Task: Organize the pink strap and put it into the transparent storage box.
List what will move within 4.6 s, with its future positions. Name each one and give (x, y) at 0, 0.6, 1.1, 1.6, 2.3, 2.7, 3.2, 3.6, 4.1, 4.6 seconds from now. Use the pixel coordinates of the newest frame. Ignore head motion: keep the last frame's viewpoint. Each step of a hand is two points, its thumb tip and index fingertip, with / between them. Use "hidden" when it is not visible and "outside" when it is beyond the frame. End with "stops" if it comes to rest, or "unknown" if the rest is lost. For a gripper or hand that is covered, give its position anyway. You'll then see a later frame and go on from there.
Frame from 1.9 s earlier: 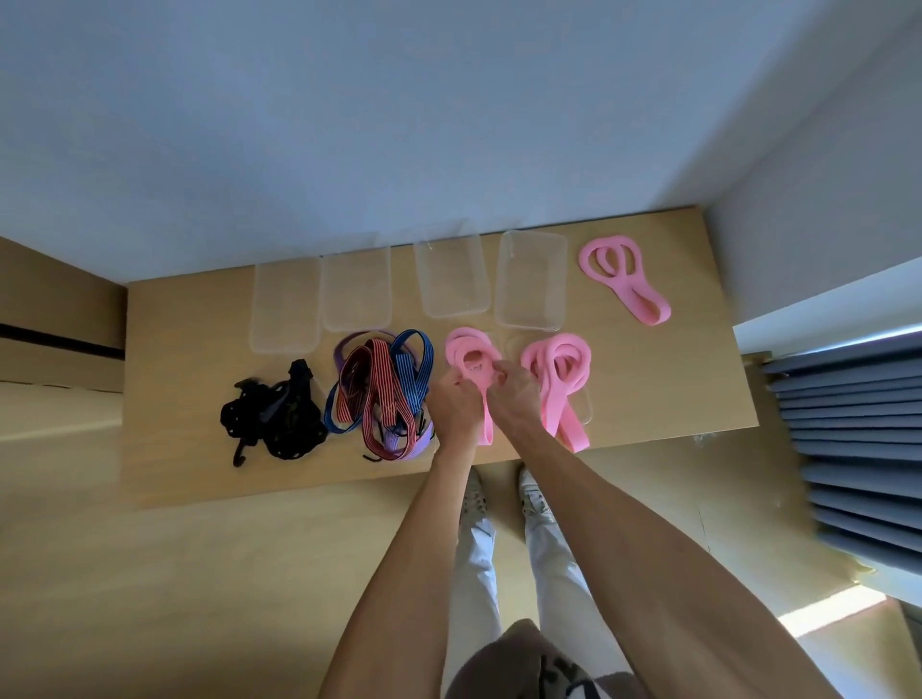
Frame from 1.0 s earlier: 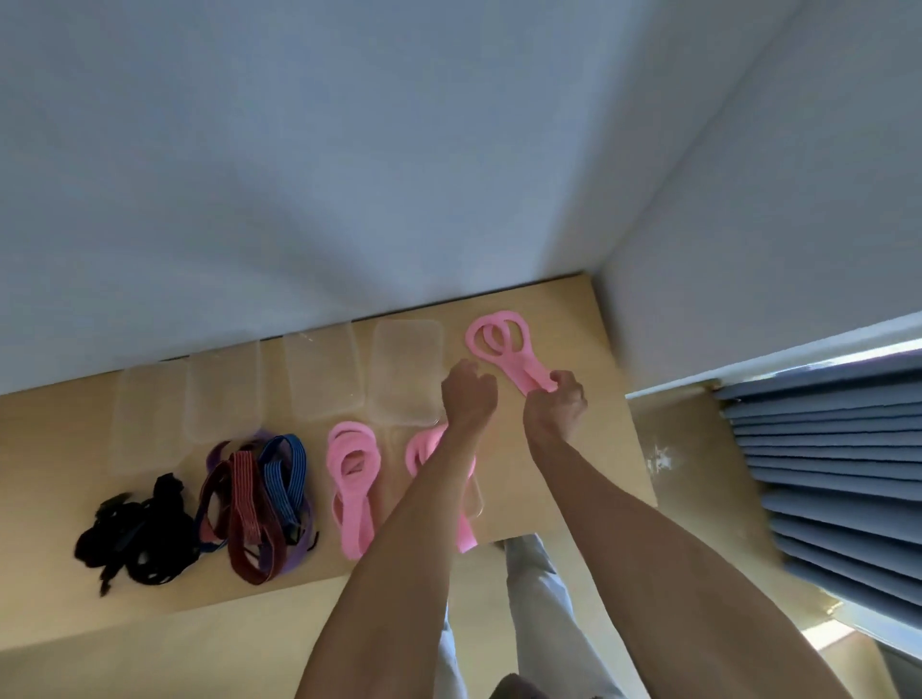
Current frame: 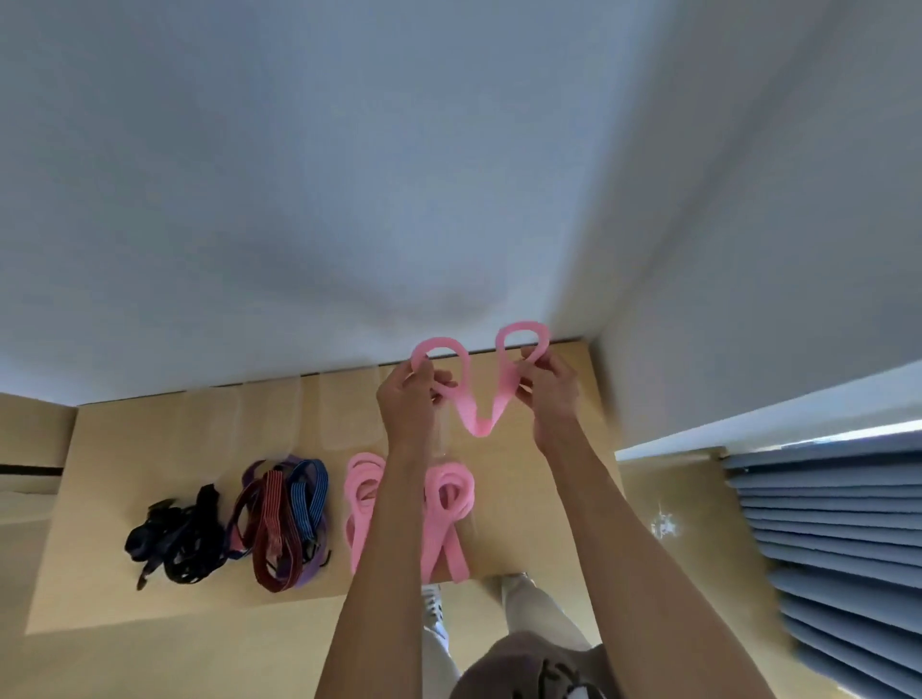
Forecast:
pink figure-eight strap: (481, 389) (356, 467) (359, 510) (373, 506) (382, 505) (381, 499) (376, 504) (376, 516) stops
left hand: (427, 365)/(438, 365) (318, 442)/(330, 455) (349, 498)/(349, 492) (353, 490)/(353, 489) (360, 506)/(361, 502) (366, 503)/(359, 499) (345, 499)/(348, 481) (349, 449)/(345, 411) (347, 506)/(355, 494) (442, 490)/(440, 492)
right hand: (518, 376)/(516, 360) (339, 442)/(380, 421) (355, 508)/(359, 506) (379, 507)/(372, 501) (386, 527)/(381, 516) (385, 533)/(375, 538) (408, 530)/(409, 509) (423, 490)/(433, 453) (428, 529)/(437, 496) (478, 496)/(480, 480)

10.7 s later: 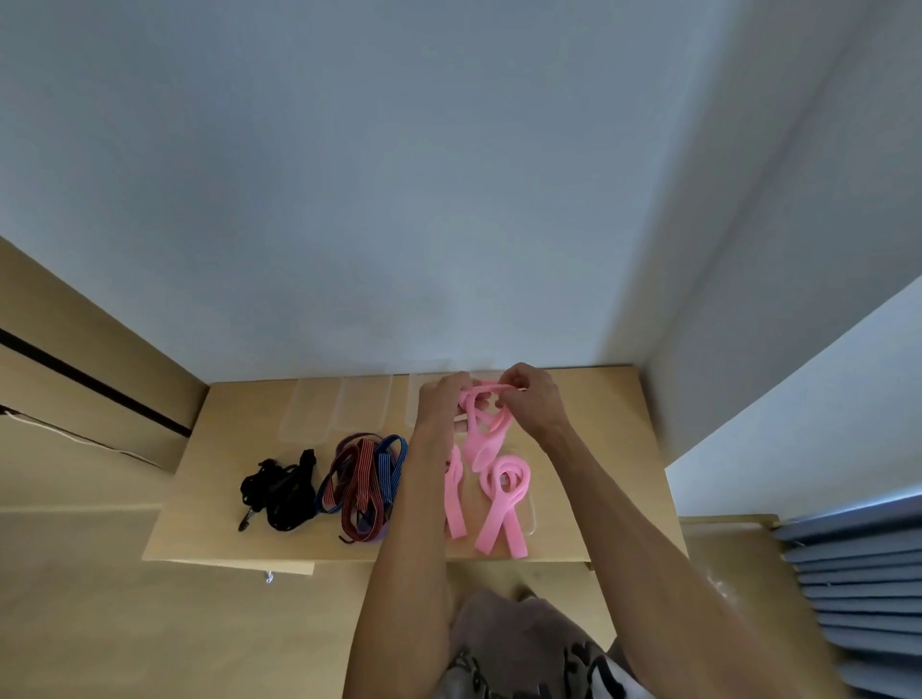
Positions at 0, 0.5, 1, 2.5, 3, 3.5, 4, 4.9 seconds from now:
pink figure-eight strap: (487, 424) (475, 423) (473, 403) (509, 390) (515, 384) (495, 386) (511, 395) (530, 424)
right hand: (508, 398)/(500, 390) (489, 388)/(490, 400) (486, 431)/(490, 389) (510, 376)/(503, 359) (510, 363)/(516, 350) (508, 406)/(497, 389) (524, 422)/(517, 413) (563, 412)/(546, 401)

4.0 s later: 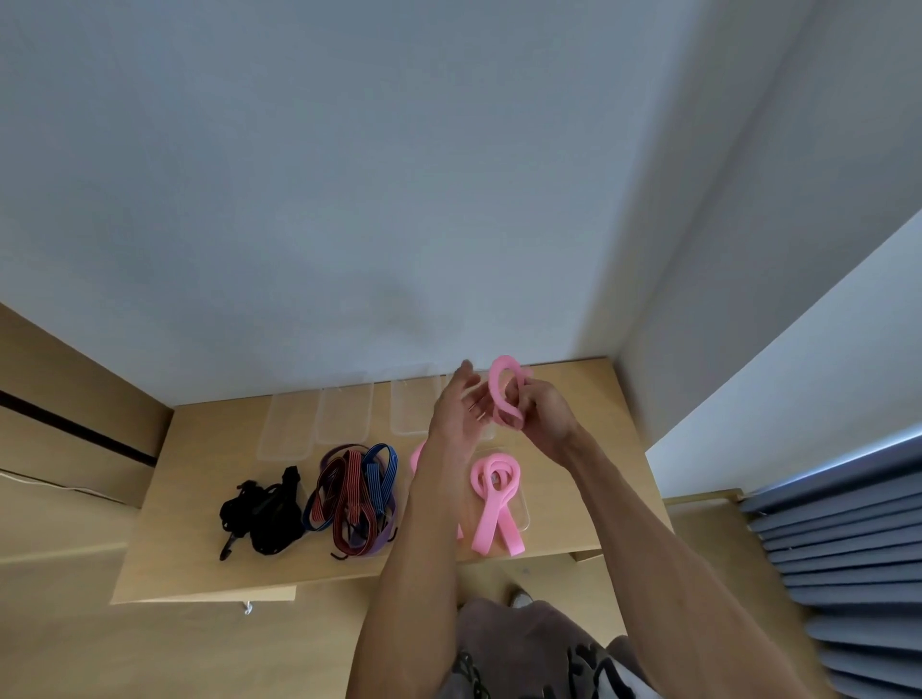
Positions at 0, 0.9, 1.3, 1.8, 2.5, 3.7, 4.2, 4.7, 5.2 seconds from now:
pink figure-eight strap: (504, 392) (522, 420) (531, 431) (484, 401) (469, 385) (494, 375) (497, 372) (476, 376) (472, 379)
left hand: (473, 367)/(484, 383) (472, 425)/(484, 417) (516, 451)/(519, 461) (491, 399)/(476, 405) (466, 380)/(476, 382) (492, 372)/(469, 369) (477, 376)/(486, 374) (472, 380)/(467, 376) (475, 380)/(475, 374)
right hand: (520, 418)/(513, 409) (555, 405)/(538, 396) (537, 384)/(529, 385) (540, 407)/(540, 406) (479, 384)/(480, 392) (514, 368)/(518, 370) (495, 366)/(509, 362) (494, 369)/(494, 378) (472, 376)/(488, 381)

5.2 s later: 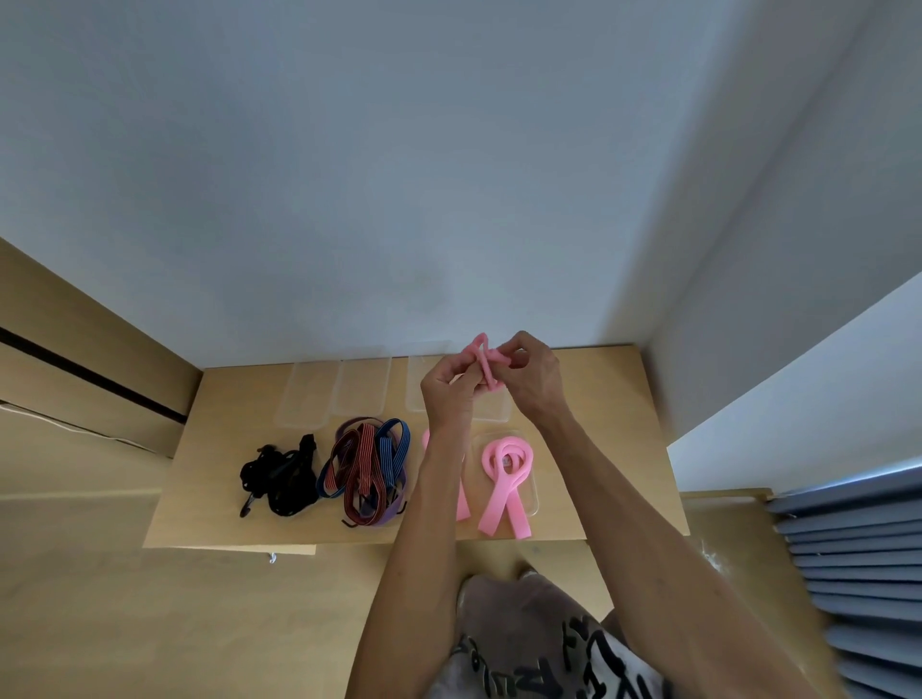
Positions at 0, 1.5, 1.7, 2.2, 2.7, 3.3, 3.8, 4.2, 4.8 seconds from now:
left hand: (489, 364)/(489, 357) (480, 388)/(474, 375) (481, 384)/(472, 369) (482, 361)/(484, 362) (494, 375)/(493, 374) (469, 368)/(474, 379) (470, 356)/(476, 373) (471, 365)/(471, 359) (478, 364)/(480, 351)
right hand: (486, 359)/(502, 365) (505, 364)/(512, 377) (502, 355)/(503, 367) (505, 374)/(500, 360) (509, 371)/(515, 360) (492, 372)/(502, 367) (494, 363)/(495, 360) (493, 370)/(492, 373) (493, 373)/(490, 368)

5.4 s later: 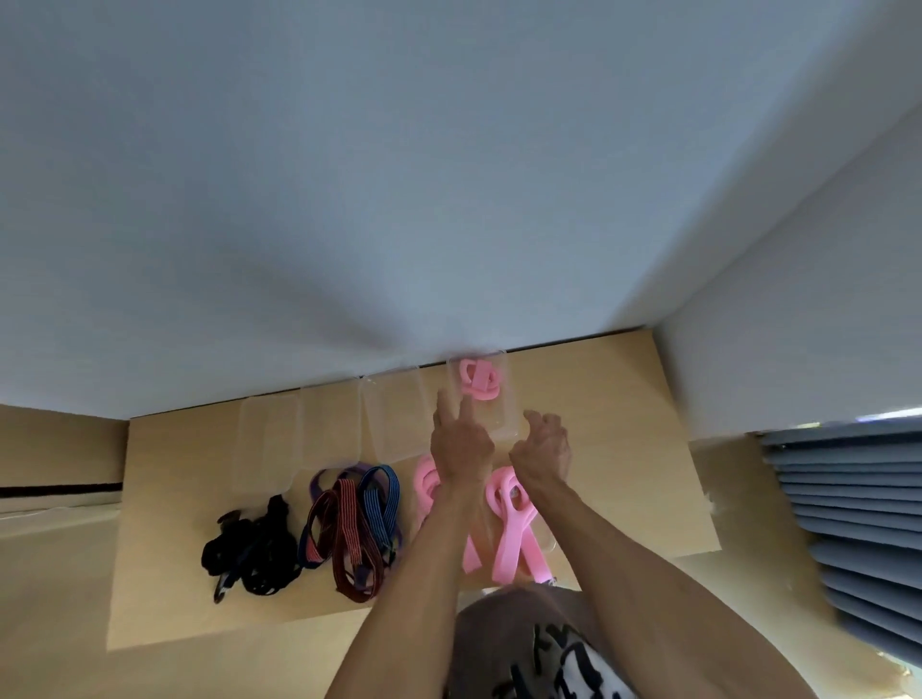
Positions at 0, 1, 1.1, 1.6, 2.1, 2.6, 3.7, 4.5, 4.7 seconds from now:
pink figure-eight strap: (514, 520) (512, 508) (511, 511) (519, 491) (508, 462) (507, 473) (490, 468) (514, 469) (496, 473)
left hand: (469, 427)/(467, 395) (518, 494)/(510, 508) (515, 505)/(509, 509) (509, 501)/(509, 506) (486, 443)/(496, 434) (489, 467)/(504, 461) (472, 477)/(480, 471) (515, 468)/(522, 449) (493, 442)/(498, 425)
right hand: (528, 448)/(525, 417) (544, 511)/(548, 484) (535, 510)/(541, 488) (541, 470)/(537, 469) (525, 445)/(530, 438) (534, 455)/(531, 450) (517, 463)/(520, 482) (515, 495)/(523, 436) (489, 492)/(489, 478)

